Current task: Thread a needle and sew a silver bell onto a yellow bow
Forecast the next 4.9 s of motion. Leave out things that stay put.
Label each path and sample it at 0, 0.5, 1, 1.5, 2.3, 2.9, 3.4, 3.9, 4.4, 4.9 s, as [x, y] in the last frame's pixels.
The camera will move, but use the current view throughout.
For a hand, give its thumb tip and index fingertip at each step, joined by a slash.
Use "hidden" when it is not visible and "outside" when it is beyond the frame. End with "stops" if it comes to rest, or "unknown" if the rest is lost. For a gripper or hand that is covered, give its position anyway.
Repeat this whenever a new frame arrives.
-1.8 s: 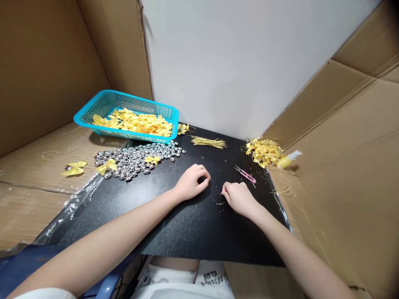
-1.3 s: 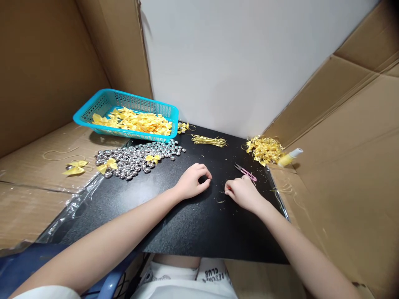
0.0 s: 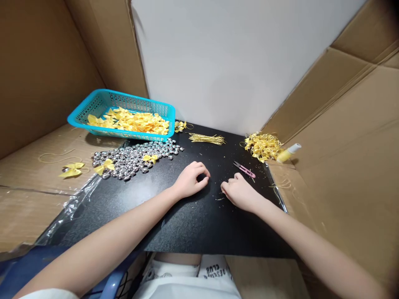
red needle threader: hidden hidden [223, 174] [224, 175] [225, 178] [226, 184] stops
left hand: [207, 178]/[209, 179] [209, 181]/[211, 180] [217, 181]/[216, 182] [218, 182]/[217, 187] [218, 186]/[217, 193] [217, 185]/[216, 192] [218, 188]/[217, 193] stops
right hand: [224, 189]/[226, 192] [225, 182]/[226, 185] [213, 176]/[217, 180] [222, 172]/[221, 175] [225, 181]/[229, 181] [226, 187]/[227, 186] [226, 184]/[230, 185] [225, 185]/[229, 186] stops

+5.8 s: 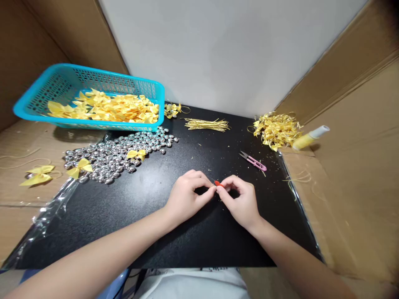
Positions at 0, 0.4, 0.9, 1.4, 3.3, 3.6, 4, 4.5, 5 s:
yellow thread spool: [310, 138] [310, 138] [310, 138] [310, 138] [331, 131] [382, 112] [247, 145] [178, 168] [165, 172]
left hand: [215, 187]/[215, 192] [215, 184]/[215, 189] [214, 183]/[214, 188] [215, 184]/[214, 185] [325, 125]/[321, 125] [366, 93]/[349, 99] [234, 111]/[239, 122] [179, 144]/[192, 150] [173, 147]/[184, 159]

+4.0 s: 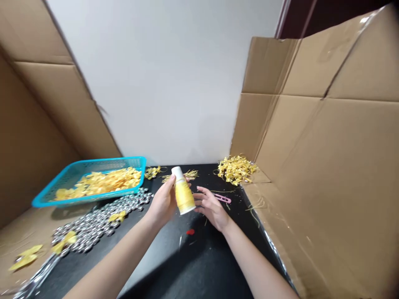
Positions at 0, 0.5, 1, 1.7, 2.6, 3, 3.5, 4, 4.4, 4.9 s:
yellow thread spool: [183, 191] [148, 220] [138, 226] [126, 221] [117, 222] [119, 224] [129, 225] [137, 221] [142, 218] [137, 221]
left hand: [177, 172]/[184, 176] [153, 200]/[162, 202] [148, 203]/[154, 211] [135, 199]/[140, 204] [117, 194]/[130, 203] [125, 204]/[137, 204] [148, 209]/[150, 204] [157, 214]/[155, 209] [157, 220]/[157, 214] [153, 214]/[153, 214]
right hand: [200, 201]/[197, 191] [210, 189]/[209, 194] [235, 183]/[236, 184] [211, 172]/[211, 173] [191, 207]/[195, 209] [198, 162]/[201, 169] [190, 146]/[195, 154] [163, 139]/[175, 145] [213, 147]/[222, 147] [207, 167]/[211, 169]

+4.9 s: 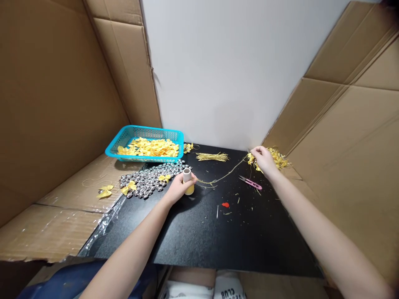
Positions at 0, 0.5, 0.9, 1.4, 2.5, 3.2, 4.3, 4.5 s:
left hand: [197, 181]/[195, 181] [193, 178]/[189, 179] [191, 177]/[188, 179] [190, 176]/[186, 178] [209, 173]/[209, 174] [175, 180]/[175, 180] [174, 187]/[175, 189] [177, 186]/[178, 187]
right hand: [248, 150]/[250, 153] [241, 157]/[238, 158] [233, 160]/[231, 158] [207, 181]/[207, 182] [221, 170]/[219, 174] [226, 168]/[225, 171] [231, 166]/[230, 164] [197, 191]/[197, 183]

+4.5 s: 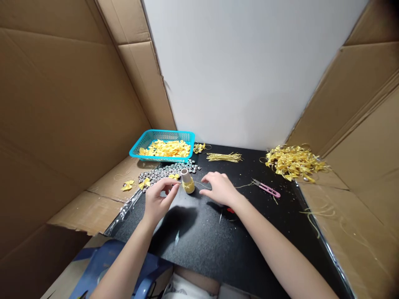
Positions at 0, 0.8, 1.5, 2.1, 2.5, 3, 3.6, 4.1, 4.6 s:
yellow thread spool: [188, 181] [188, 181] [188, 181] [190, 184] [192, 184] [186, 184] [184, 181] [184, 189] [186, 185]
left hand: [177, 185]/[179, 187] [169, 190]/[170, 192] [166, 189]/[167, 190] [197, 185]/[197, 176] [194, 180]/[194, 182] [188, 182]/[188, 186] [184, 178]/[183, 182] [185, 184]/[186, 188] [189, 182]/[190, 187]
right hand: [200, 192]/[201, 184] [205, 178]/[204, 181] [207, 177]/[206, 182] [205, 170]/[211, 178] [220, 166]/[234, 173] [263, 148]/[275, 160] [290, 146]/[302, 159] [290, 147]/[302, 162] [293, 149]/[306, 162]

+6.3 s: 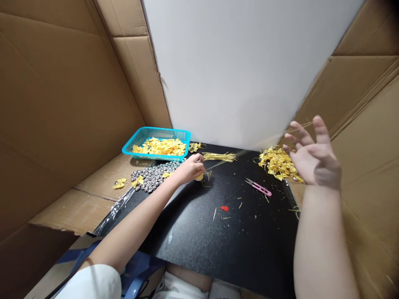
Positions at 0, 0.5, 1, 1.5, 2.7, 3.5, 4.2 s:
left hand: [205, 169]/[204, 173] [201, 171]/[202, 171] [221, 174]/[225, 167] [202, 170]/[204, 169] [200, 172]/[200, 174] [199, 178]/[196, 179] [195, 172]/[190, 167]
right hand: [307, 147]/[314, 121] [311, 138]/[312, 139] [321, 135]/[323, 141] [322, 138]/[326, 147] [206, 177]/[210, 178] [228, 182]/[236, 187] [208, 174]/[207, 173]

